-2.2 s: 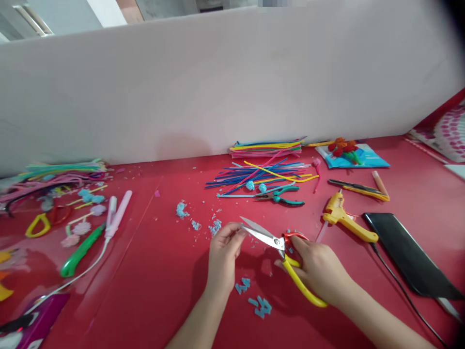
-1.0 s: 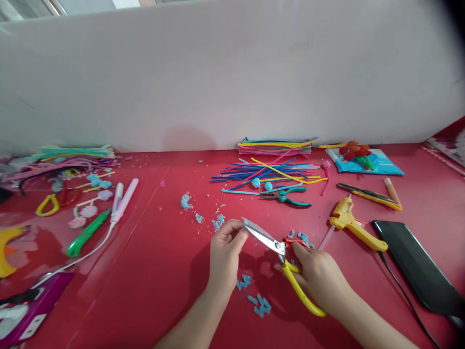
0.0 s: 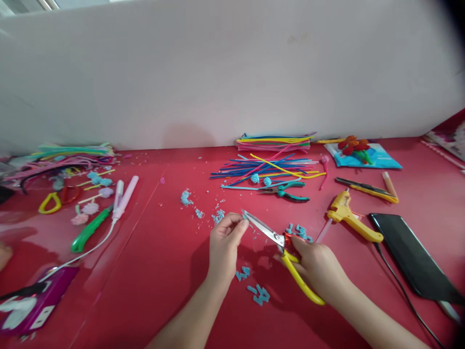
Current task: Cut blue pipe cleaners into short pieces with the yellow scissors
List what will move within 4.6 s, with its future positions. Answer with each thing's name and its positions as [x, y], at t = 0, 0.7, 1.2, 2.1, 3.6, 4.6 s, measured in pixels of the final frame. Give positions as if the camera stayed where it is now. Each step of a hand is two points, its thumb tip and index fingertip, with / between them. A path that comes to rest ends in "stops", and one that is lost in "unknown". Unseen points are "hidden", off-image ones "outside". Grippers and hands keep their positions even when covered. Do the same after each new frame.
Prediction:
yellow-handled scissors: [283, 248] [301, 234] [291, 234] [289, 239] [281, 249] [280, 248]
short blue pipe cleaner piece: [245, 216] [276, 235] [274, 234] [278, 243] [246, 218] [246, 218]
left hand: [246, 222]/[244, 223] [276, 239]/[279, 245] [272, 238]/[276, 243] [273, 247]/[277, 247] [247, 223]/[247, 223] [248, 223]/[248, 222]
right hand: [284, 254]/[296, 256] [289, 245]/[286, 243] [285, 243]/[285, 245] [284, 246]/[290, 249] [279, 254]/[289, 250] [279, 255]/[293, 255]

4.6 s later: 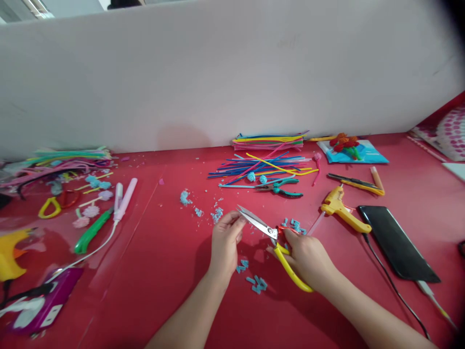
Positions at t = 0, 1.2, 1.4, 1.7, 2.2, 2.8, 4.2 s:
yellow-handled scissors: [276, 241] [293, 222] [292, 222] [284, 230] [277, 240] stops
short blue pipe cleaner piece: [243, 214] [273, 235] [273, 234] [270, 238] [243, 217] stops
left hand: [245, 219]/[245, 218] [274, 238]/[276, 241] [272, 236]/[274, 237] [273, 242]/[275, 243] [248, 223]/[247, 224] [244, 223]/[243, 224] [244, 223]/[242, 223]
right hand: [275, 247]/[288, 247] [279, 232]/[278, 238] [281, 234]/[282, 240] [278, 238]/[281, 239] [278, 246]/[287, 242] stops

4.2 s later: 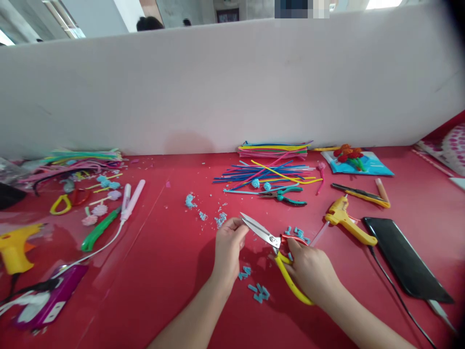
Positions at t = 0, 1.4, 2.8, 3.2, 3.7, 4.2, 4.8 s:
yellow-handled scissors: [278, 249] [306, 227] [304, 223] [306, 219] [294, 229] [294, 217] [295, 225]
short blue pipe cleaner piece: [246, 221] [293, 257] stops
pile of short blue pipe cleaner pieces: [255, 287] [255, 287] [255, 287] [255, 287] [263, 295] [263, 266] [263, 266]
left hand: [249, 227]/[246, 227] [265, 236]/[265, 244] [274, 233]/[266, 202] [249, 220]/[253, 207] [279, 316]/[275, 251] [263, 238]/[267, 230] [274, 274]/[273, 277]
right hand: [281, 255]/[289, 252] [302, 235]/[304, 240] [307, 230]/[311, 233] [308, 229]/[311, 232] [297, 237]/[304, 240] [294, 223]/[299, 227] [294, 231]/[299, 235]

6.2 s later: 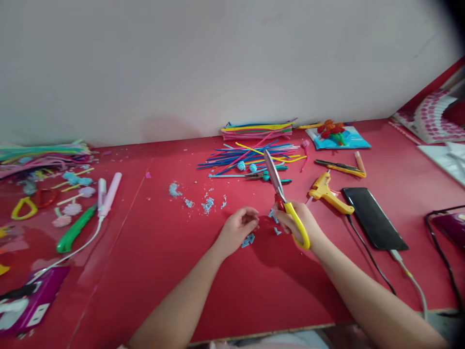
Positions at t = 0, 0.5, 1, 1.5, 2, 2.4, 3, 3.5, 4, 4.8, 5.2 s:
yellow-handled scissors: [284, 201] [270, 216] [268, 219] [263, 224] [263, 225] [263, 224] [264, 224] [270, 216] [277, 210] [262, 226] [262, 225]
short blue pipe cleaner piece: [256, 217] [261, 223] [240, 205] [231, 201] [230, 201] [230, 202] [230, 201] [247, 209] [262, 225] [229, 201] [228, 201]
left hand: [258, 223]/[259, 216] [260, 227]/[263, 227] [242, 211]/[239, 209] [234, 209]/[232, 207] [233, 207]/[232, 206] [233, 207]/[233, 206] [233, 207]/[233, 206] [247, 214]/[249, 213] [264, 228]/[262, 227] [231, 207]/[231, 205] [231, 207]/[231, 204]
right hand: [277, 214]/[278, 218] [266, 225]/[270, 227] [265, 227]/[275, 222] [260, 230]/[274, 227] [260, 229]/[275, 228] [260, 230]/[275, 228] [262, 228]/[276, 229] [263, 223]/[272, 226] [266, 222]/[268, 225] [261, 231]/[275, 230] [260, 232]/[275, 231]

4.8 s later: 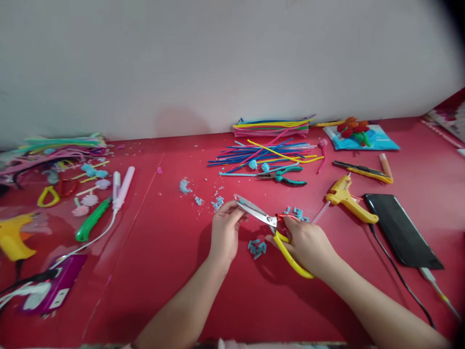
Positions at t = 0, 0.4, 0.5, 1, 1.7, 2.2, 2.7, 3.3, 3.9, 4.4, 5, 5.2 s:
yellow-handled scissors: [275, 229] [275, 228] [275, 228] [276, 228] [283, 219] [296, 215] [286, 221] [275, 228] [274, 229] [274, 229] [279, 225] [281, 221]
short blue pipe cleaner piece: [241, 202] [241, 202] [241, 201] [240, 202] [255, 208] [277, 230] [263, 216] [242, 202] [241, 201] [239, 201] [242, 202] [247, 205]
left hand: [244, 208]/[244, 206] [244, 208]/[243, 205] [244, 208]/[244, 205] [243, 208]/[243, 205] [257, 215]/[257, 212] [277, 233]/[278, 235] [265, 222]/[263, 221] [244, 209]/[243, 206] [242, 208]/[242, 207] [242, 209]/[243, 206] [244, 209]/[243, 207] [249, 211]/[248, 209]
right hand: [273, 235]/[288, 234] [272, 235]/[288, 235] [272, 236]/[288, 236] [274, 234]/[289, 235] [282, 225]/[288, 225] [282, 228]/[284, 233] [279, 230]/[287, 229] [275, 233]/[285, 231] [274, 234]/[286, 233] [275, 234]/[287, 235] [278, 230]/[290, 232] [279, 227]/[290, 228]

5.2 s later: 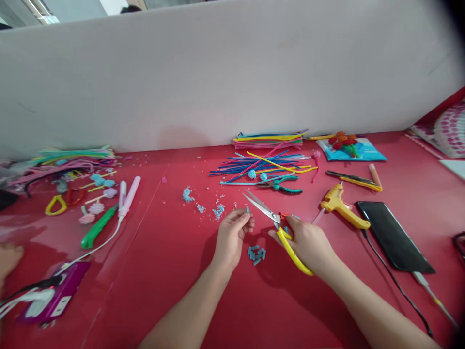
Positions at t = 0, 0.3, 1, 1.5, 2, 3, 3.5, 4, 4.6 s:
yellow-handled scissors: [279, 227] [292, 221] [286, 226] [272, 234] [272, 235] [276, 231] [285, 222] [282, 220] [296, 209]
short blue pipe cleaner piece: [247, 210] [269, 226] [267, 225] [242, 209] [240, 209] [243, 210] [269, 230] [267, 228] hidden
left hand: [248, 216]/[248, 214] [266, 229]/[268, 230] [267, 230]/[266, 230] [246, 216]/[245, 216] [244, 216]/[243, 216] [245, 214]/[244, 217] [270, 234]/[270, 236] [267, 233]/[267, 235] [255, 220]/[252, 231]
right hand: [277, 233]/[288, 233] [278, 229]/[278, 233] [277, 233]/[284, 236] [272, 239]/[285, 240] [272, 241]/[285, 239] [277, 236]/[288, 236] [276, 229]/[275, 232] [277, 229]/[280, 235] [300, 217]/[302, 221]

